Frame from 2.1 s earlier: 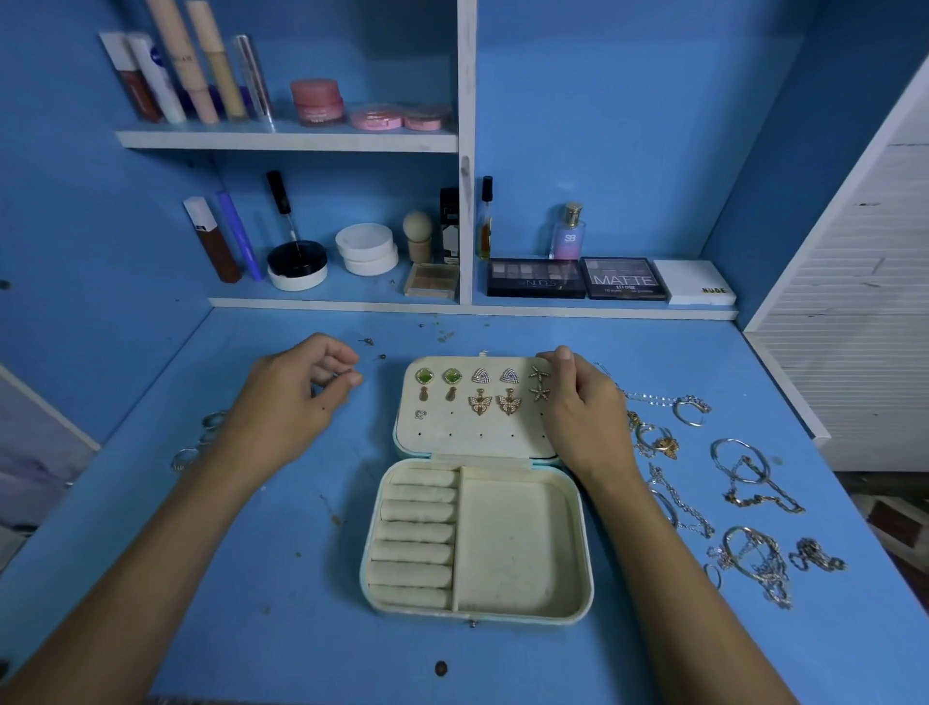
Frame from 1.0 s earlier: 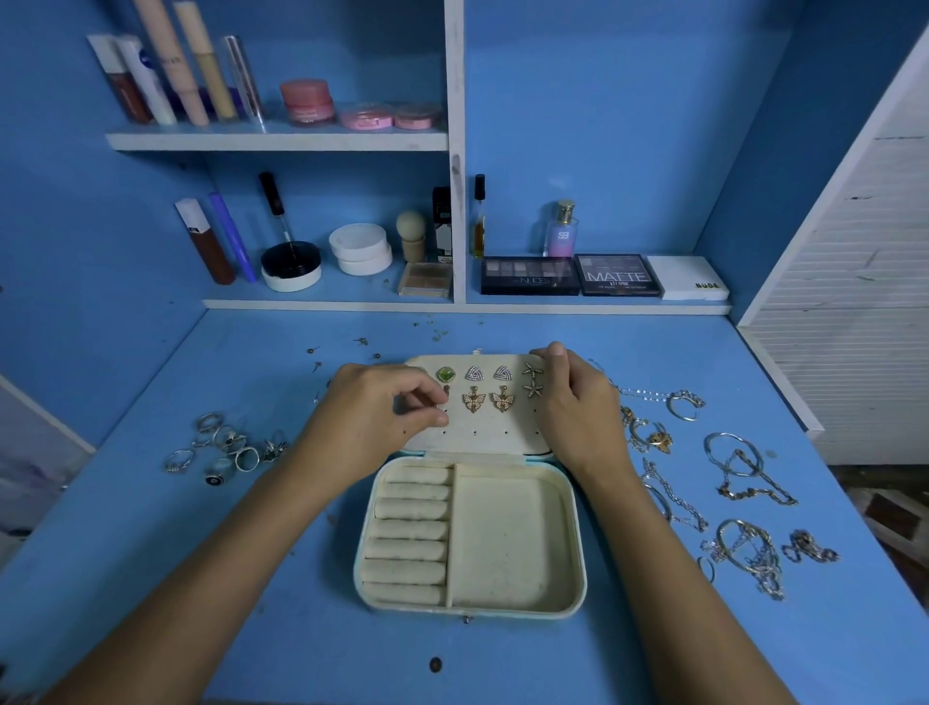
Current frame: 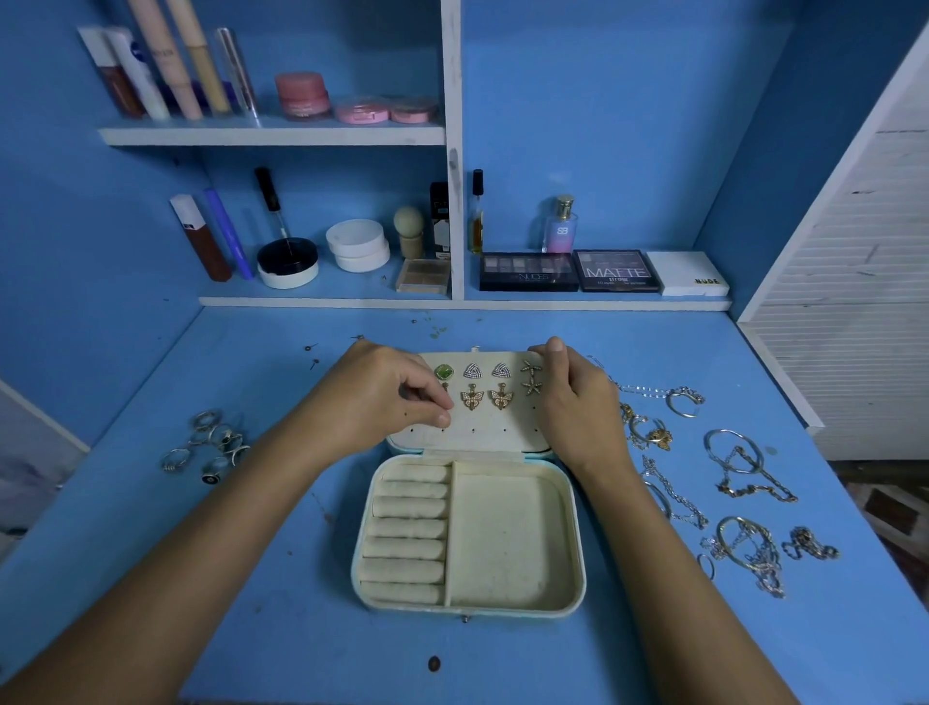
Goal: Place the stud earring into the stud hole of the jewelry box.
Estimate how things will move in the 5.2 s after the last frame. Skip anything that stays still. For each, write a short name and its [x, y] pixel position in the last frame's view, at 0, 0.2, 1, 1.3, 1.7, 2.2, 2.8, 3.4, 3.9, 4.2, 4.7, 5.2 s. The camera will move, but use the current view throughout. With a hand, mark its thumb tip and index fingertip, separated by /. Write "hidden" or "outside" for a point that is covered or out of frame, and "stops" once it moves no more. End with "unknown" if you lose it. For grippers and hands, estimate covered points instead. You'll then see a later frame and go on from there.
cream earring panel of jewelry box: [467, 403] [467, 403] [470, 394] [468, 394] [470, 400] [464, 399] [465, 399] [465, 399] [465, 393] [466, 392] [477, 459] [473, 482]
tiny earring back: hidden hidden hidden hidden hidden hidden hidden hidden [487, 284] [530, 284] [505, 332] [463, 391]
left hand: [453, 423]/[454, 406] [452, 420]/[454, 401] [438, 395]/[424, 368] [440, 397]/[423, 370] [438, 399]/[426, 383] [438, 400]/[427, 388] [440, 400]/[427, 388] [438, 400]/[426, 385] [439, 398]/[418, 373] [437, 401]/[415, 371] [429, 468]/[401, 415] [394, 482]/[402, 428]
right hand: [559, 339]/[530, 373] [558, 339]/[524, 363] [564, 335]/[531, 345] [567, 333]/[528, 347] [533, 312]/[516, 333] [448, 302]/[446, 312] [433, 318]/[437, 325] [442, 306]/[447, 312] [502, 286]/[489, 288] [544, 290]/[531, 291] [519, 334]/[508, 332] [472, 398]/[463, 394]

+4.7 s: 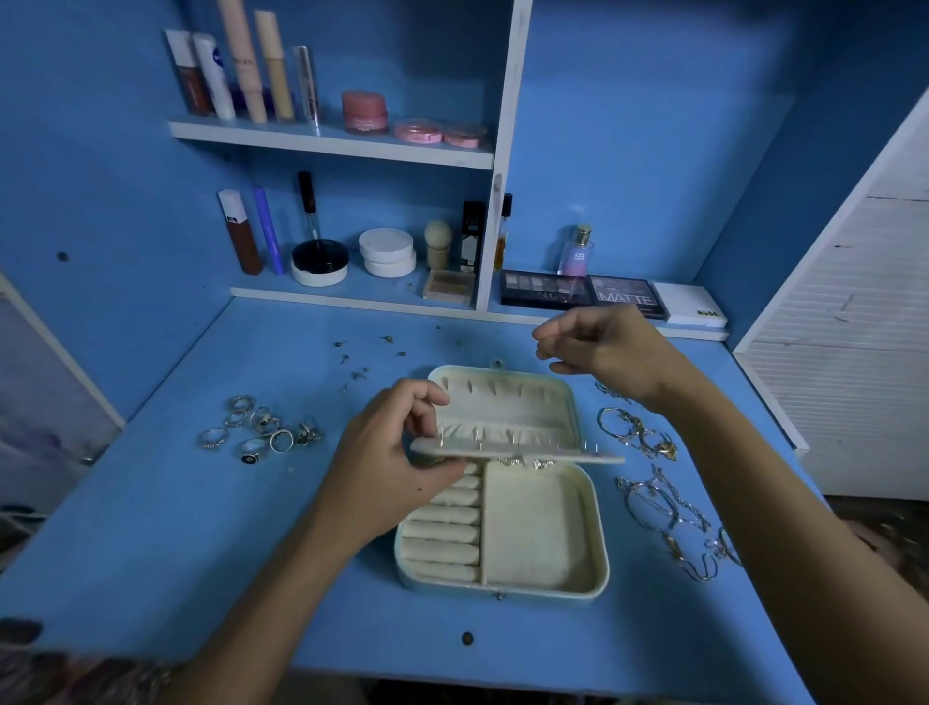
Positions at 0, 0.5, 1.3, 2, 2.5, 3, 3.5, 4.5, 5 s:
cream earring panel of jewelry box: [515, 452] [511, 473] [509, 474] [510, 475] [509, 478] [510, 474] [510, 469] [513, 442] [509, 395]
tiny earring back: [537, 342] [501, 391] [476, 445] [470, 449] [470, 452] hidden hidden hidden hidden
left hand: [467, 460]/[446, 408] [435, 470]/[445, 421] [432, 472]/[445, 416] [435, 464]/[441, 416] [438, 465]/[441, 418] [451, 464]/[442, 416] [461, 465]/[439, 417] [467, 447]/[417, 433] [478, 408]/[429, 389]
right hand: [549, 344]/[539, 342] [508, 398]/[501, 394] [490, 446]/[481, 416] [482, 448]/[477, 424] [479, 453]/[476, 432] [477, 445]/[470, 423] [481, 438]/[472, 420] [494, 390]/[501, 393] [611, 333]/[566, 337]

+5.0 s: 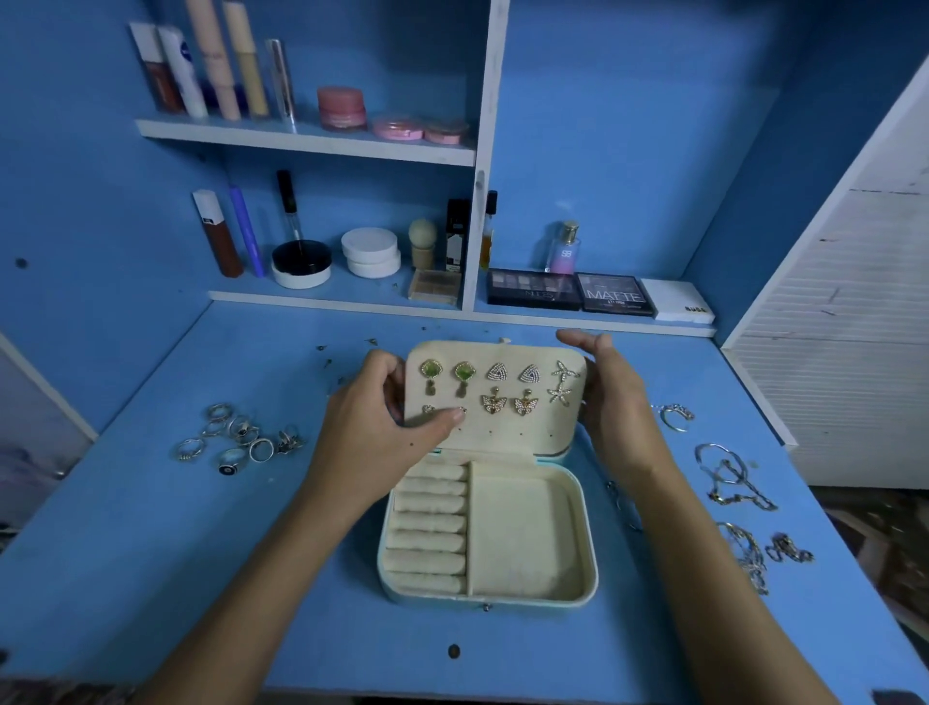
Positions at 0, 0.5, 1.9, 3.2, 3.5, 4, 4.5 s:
small silver stud earring: hidden hidden [379, 339] [449, 372] [461, 382] [487, 412] [495, 412]
left hand: [463, 412]/[412, 394] [447, 406]/[424, 385] [377, 344]/[380, 340] [453, 389]/[450, 364] [457, 392]/[465, 372] [501, 416]/[484, 408] [513, 415]/[491, 416]
right hand: [597, 332]/[552, 337] [574, 351]/[542, 347] [567, 348]/[541, 374] [520, 372]/[539, 362] [505, 381]/[539, 360] [490, 396]/[538, 362] [494, 395]/[538, 360]

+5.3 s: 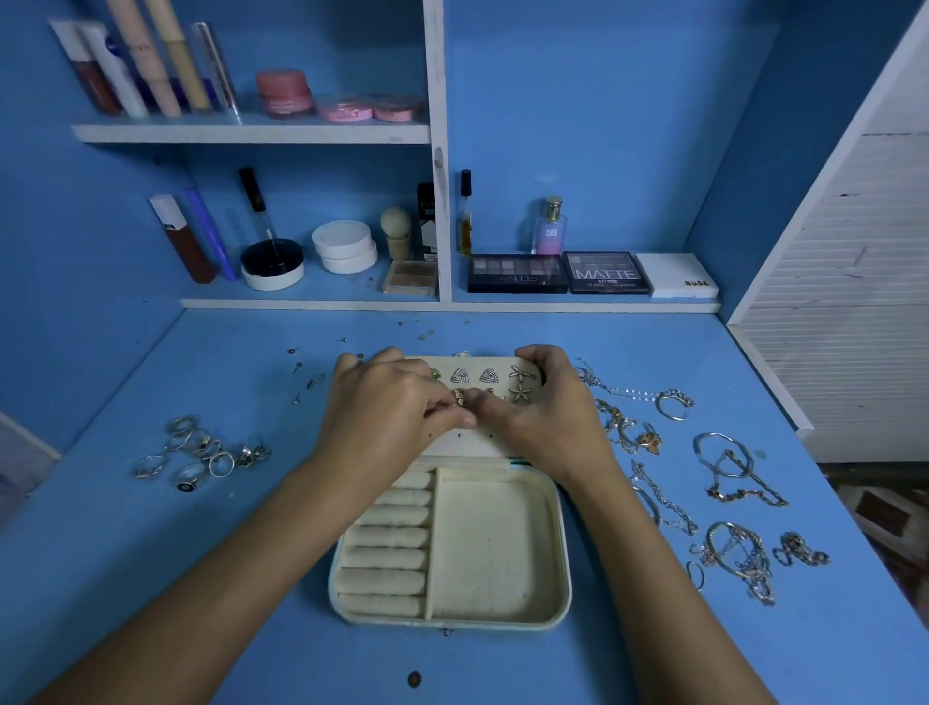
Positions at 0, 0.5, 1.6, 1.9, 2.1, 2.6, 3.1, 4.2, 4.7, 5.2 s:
cream earring panel of jewelry box: [460, 404] [460, 404] [460, 404] [460, 404] [460, 404] [460, 404] [460, 404] [460, 394] [456, 417] [458, 473]
tiny earring back: hidden hidden hidden hidden hidden [433, 330] [494, 329] [545, 311] [568, 325] [534, 373]
left hand: [480, 420]/[457, 413] [444, 387]/[407, 342] [461, 393]/[409, 345] [457, 393]/[404, 346] [456, 393]/[404, 347] [463, 395]/[409, 352] [455, 394]/[406, 344] [457, 403]/[399, 399] [450, 435]/[409, 418] [426, 496]/[388, 457]
right hand: [465, 393]/[516, 352] [465, 390]/[516, 351] [502, 345]/[510, 365] [489, 308]/[486, 327] [456, 324]/[451, 328] [437, 329]/[433, 329] [497, 320]/[496, 332] [548, 302]/[541, 310] [573, 318]/[564, 327] [540, 380]/[534, 376]

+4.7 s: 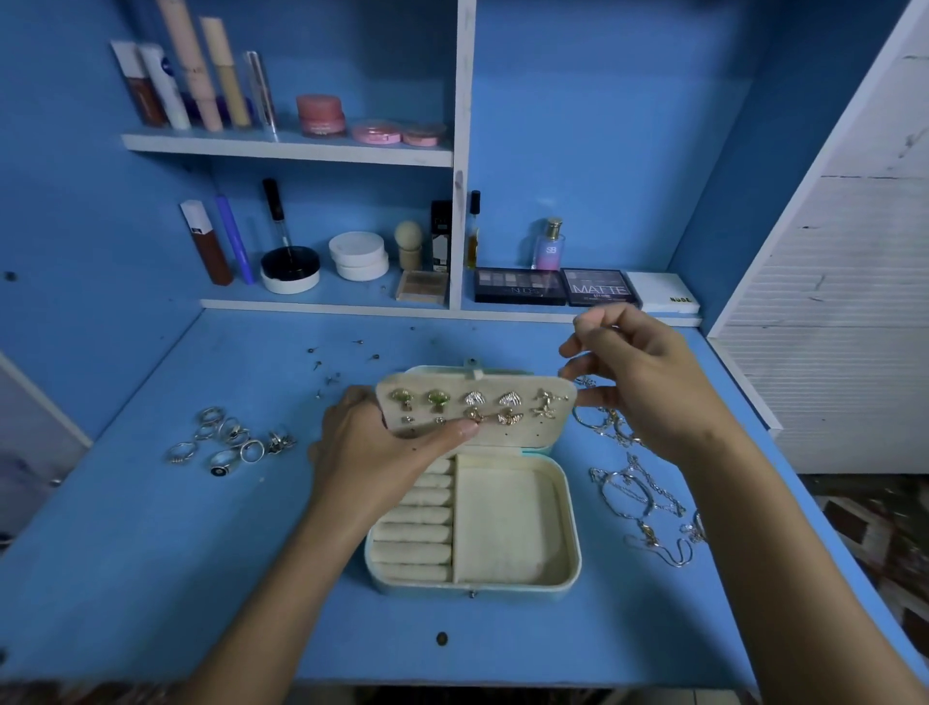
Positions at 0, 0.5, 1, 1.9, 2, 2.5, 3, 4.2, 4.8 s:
cream earring panel of jewelry box: [475, 410] [478, 459] [478, 462] [479, 465] [478, 466] [479, 465] [480, 463] [480, 466] [481, 418]
tiny earring back: [578, 329] [545, 372] [504, 399] [479, 438] [478, 438] [478, 443] hidden hidden hidden
left hand: [474, 423]/[431, 410] [454, 475]/[414, 444] [453, 482]/[412, 447] [452, 480]/[410, 447] [452, 479]/[410, 447] [453, 480]/[411, 447] [453, 478]/[411, 448] [455, 476]/[409, 448] [475, 430]/[417, 409]
right hand: [582, 323]/[574, 331] [550, 378]/[546, 374] [515, 408]/[503, 402] [490, 444]/[479, 424] [486, 445]/[477, 426] [486, 448]/[478, 426] [484, 437]/[471, 423] [486, 446]/[467, 421] [566, 312]/[527, 324]

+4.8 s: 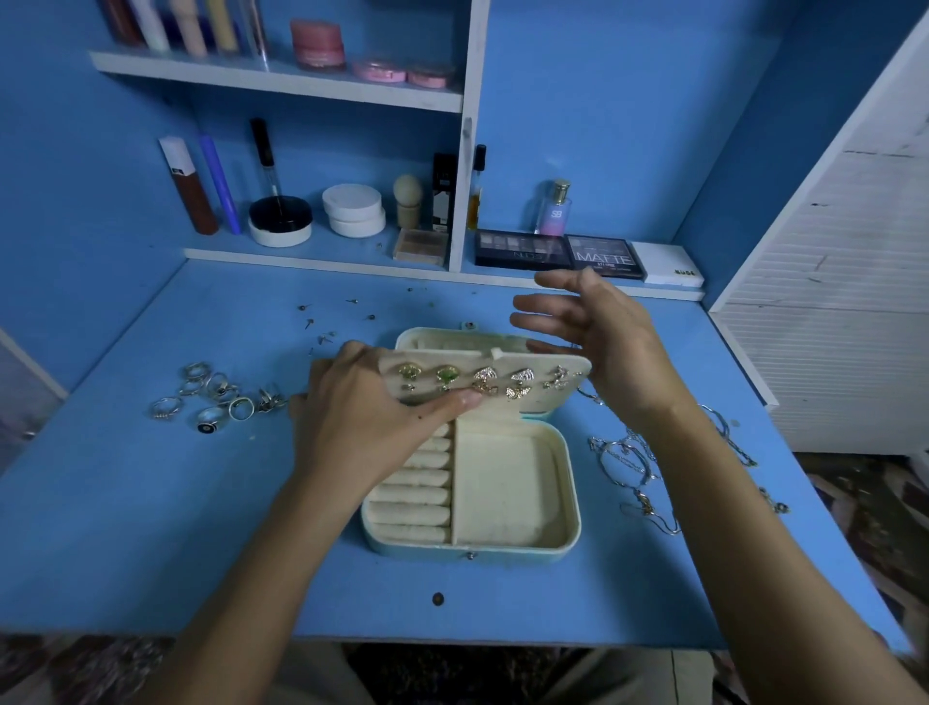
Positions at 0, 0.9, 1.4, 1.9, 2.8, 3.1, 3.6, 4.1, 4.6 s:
cream earring panel of jewelry box: [483, 382] [474, 361] stops
small silver stud earring: hidden hidden hidden [318, 336] [318, 336] [317, 340] [353, 287] [484, 265] [523, 326]
left hand: [478, 393]/[416, 371] [448, 353]/[428, 312] [427, 368]/[407, 316] [434, 403]/[421, 332] [427, 432]/[402, 384] [427, 429]/[402, 384] [427, 421]/[401, 382] [420, 401]/[399, 375] [416, 393]/[392, 383]
right hand: [579, 274]/[536, 286] [552, 301]/[516, 310] [536, 304]/[511, 325] [474, 270]/[470, 291] [323, 338]/[310, 330] [323, 343]/[314, 339] [362, 292]/[353, 289] [497, 271]/[482, 266] [526, 333]/[523, 329]

